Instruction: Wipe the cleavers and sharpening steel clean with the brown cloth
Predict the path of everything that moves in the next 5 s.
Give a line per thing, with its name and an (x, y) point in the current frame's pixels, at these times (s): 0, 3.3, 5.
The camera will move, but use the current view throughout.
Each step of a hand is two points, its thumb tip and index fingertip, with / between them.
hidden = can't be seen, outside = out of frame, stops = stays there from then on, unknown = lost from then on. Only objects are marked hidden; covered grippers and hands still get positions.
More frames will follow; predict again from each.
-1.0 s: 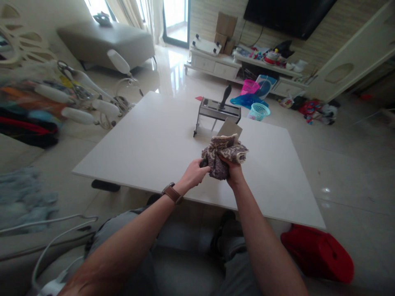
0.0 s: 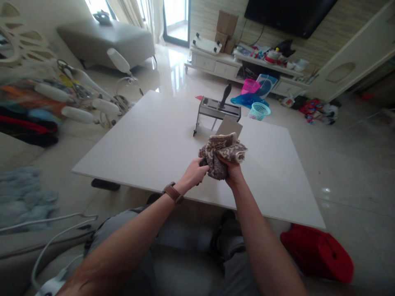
steel cleaver with black handle: (225, 132) (212, 167) (212, 168)
brown patterned cloth: (222, 155) hidden (238, 156)
left hand: (208, 169)/(206, 170) (189, 172)/(188, 173) (191, 173)/(188, 173)

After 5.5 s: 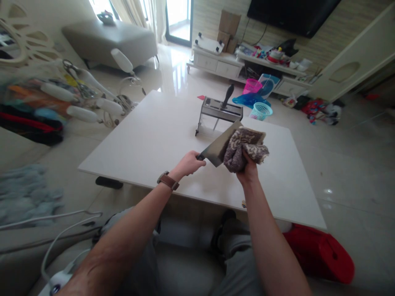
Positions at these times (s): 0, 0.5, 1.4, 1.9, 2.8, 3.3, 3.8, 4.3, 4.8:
steel cleaver with black handle: (219, 146) (224, 154) (223, 138) (227, 133) stops
brown patterned cloth: (244, 148) (251, 151) (236, 151) (224, 155) stops
left hand: (205, 166)/(200, 166) (208, 170)/(204, 171) (212, 166)/(209, 169) stops
right hand: (241, 150)/(241, 146) (249, 149)/(249, 145) (229, 153)/(234, 147) (217, 158)/(225, 148) stops

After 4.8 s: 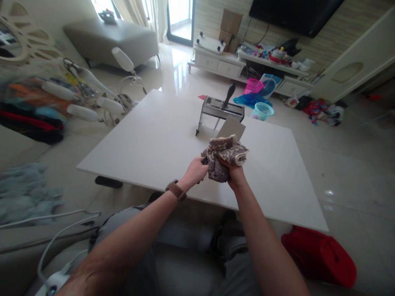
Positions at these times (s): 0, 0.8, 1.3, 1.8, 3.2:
steel cleaver with black handle: (226, 133) (226, 133) (226, 133) (222, 134) (218, 140)
brown patterned cloth: (224, 157) (224, 157) (224, 157) (231, 155) (240, 153)
left hand: (210, 166)/(210, 169) (210, 166)/(209, 169) (209, 167)/(210, 169) (211, 163)/(208, 167) (208, 162)/(203, 164)
right hand: (218, 158)/(225, 150) (218, 158)/(225, 150) (218, 158)/(225, 150) (223, 156)/(230, 148) (233, 154)/(238, 148)

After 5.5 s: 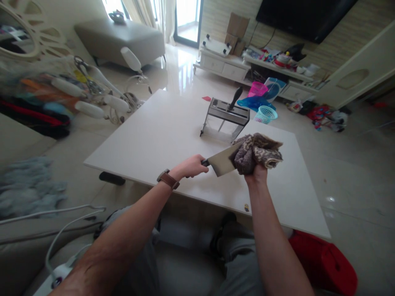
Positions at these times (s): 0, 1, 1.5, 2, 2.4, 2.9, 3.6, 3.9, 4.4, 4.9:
steel cleaver with black handle: (224, 161) (224, 160) (226, 163) (226, 155) (206, 125) (227, 140) (232, 147) (237, 134) (227, 153) (240, 134)
brown patterned cloth: hidden (252, 154) (260, 156) (269, 161) (256, 153) (244, 154) (254, 155) (233, 154) (246, 155) (231, 155)
left hand: (205, 172)/(202, 170) (208, 172)/(205, 170) (209, 173)/(206, 172) (205, 159)/(203, 159) (217, 162)/(207, 161) (225, 180)/(215, 175) (225, 185)/(218, 178) (225, 186)/(216, 177) (225, 189)/(216, 182) (225, 189)/(216, 179)

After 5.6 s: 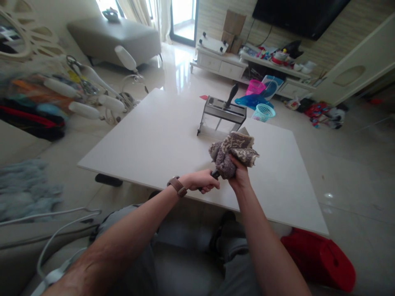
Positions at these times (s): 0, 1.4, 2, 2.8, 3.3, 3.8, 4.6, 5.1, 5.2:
steel cleaver with black handle: (238, 134) (238, 136) (238, 136) (238, 136) (237, 137) (238, 136) (236, 133) (222, 148) (221, 147)
brown patterned cloth: (233, 153) (224, 155) (224, 155) (225, 154) (224, 155) (224, 155) (225, 155) (242, 151) (237, 152)
right hand: (229, 155)/(231, 152) (220, 158)/(223, 153) (220, 157)/(222, 153) (220, 158)/(223, 153) (220, 157)/(222, 153) (219, 158)/(222, 153) (218, 158)/(223, 152) (235, 153)/(239, 149) (229, 154)/(233, 150)

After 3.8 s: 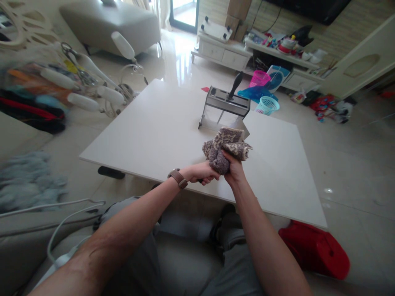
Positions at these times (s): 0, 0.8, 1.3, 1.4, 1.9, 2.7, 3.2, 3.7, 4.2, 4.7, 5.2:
steel cleaver with black handle: (240, 129) (238, 126) (224, 141) (222, 140) (238, 125) (238, 125) (224, 138) (224, 134) (223, 143) (222, 156) (209, 119)
brown patterned cloth: (225, 149) (226, 148) (244, 144) (239, 145) (228, 147) (231, 146) (255, 144) (238, 147) (241, 147) (258, 150) (259, 143)
left hand: (220, 181)/(212, 173) (221, 181)/(210, 172) (219, 182)/(213, 175) (219, 183)/(213, 173) (220, 181)/(212, 173) (220, 182)/(213, 173) (217, 178)/(207, 170) (221, 178)/(212, 169) (220, 183)/(211, 175) (208, 189)/(200, 177) (220, 158)/(205, 163)
right hand: (221, 151)/(224, 147) (220, 151)/(224, 146) (237, 146)/(241, 142) (231, 148)/(235, 144) (221, 150)/(227, 145) (226, 148)/(229, 145) (247, 145)/(250, 142) (235, 144)/(233, 143) (236, 147)/(238, 143) (249, 151)/(254, 140) (268, 142)/(261, 138)

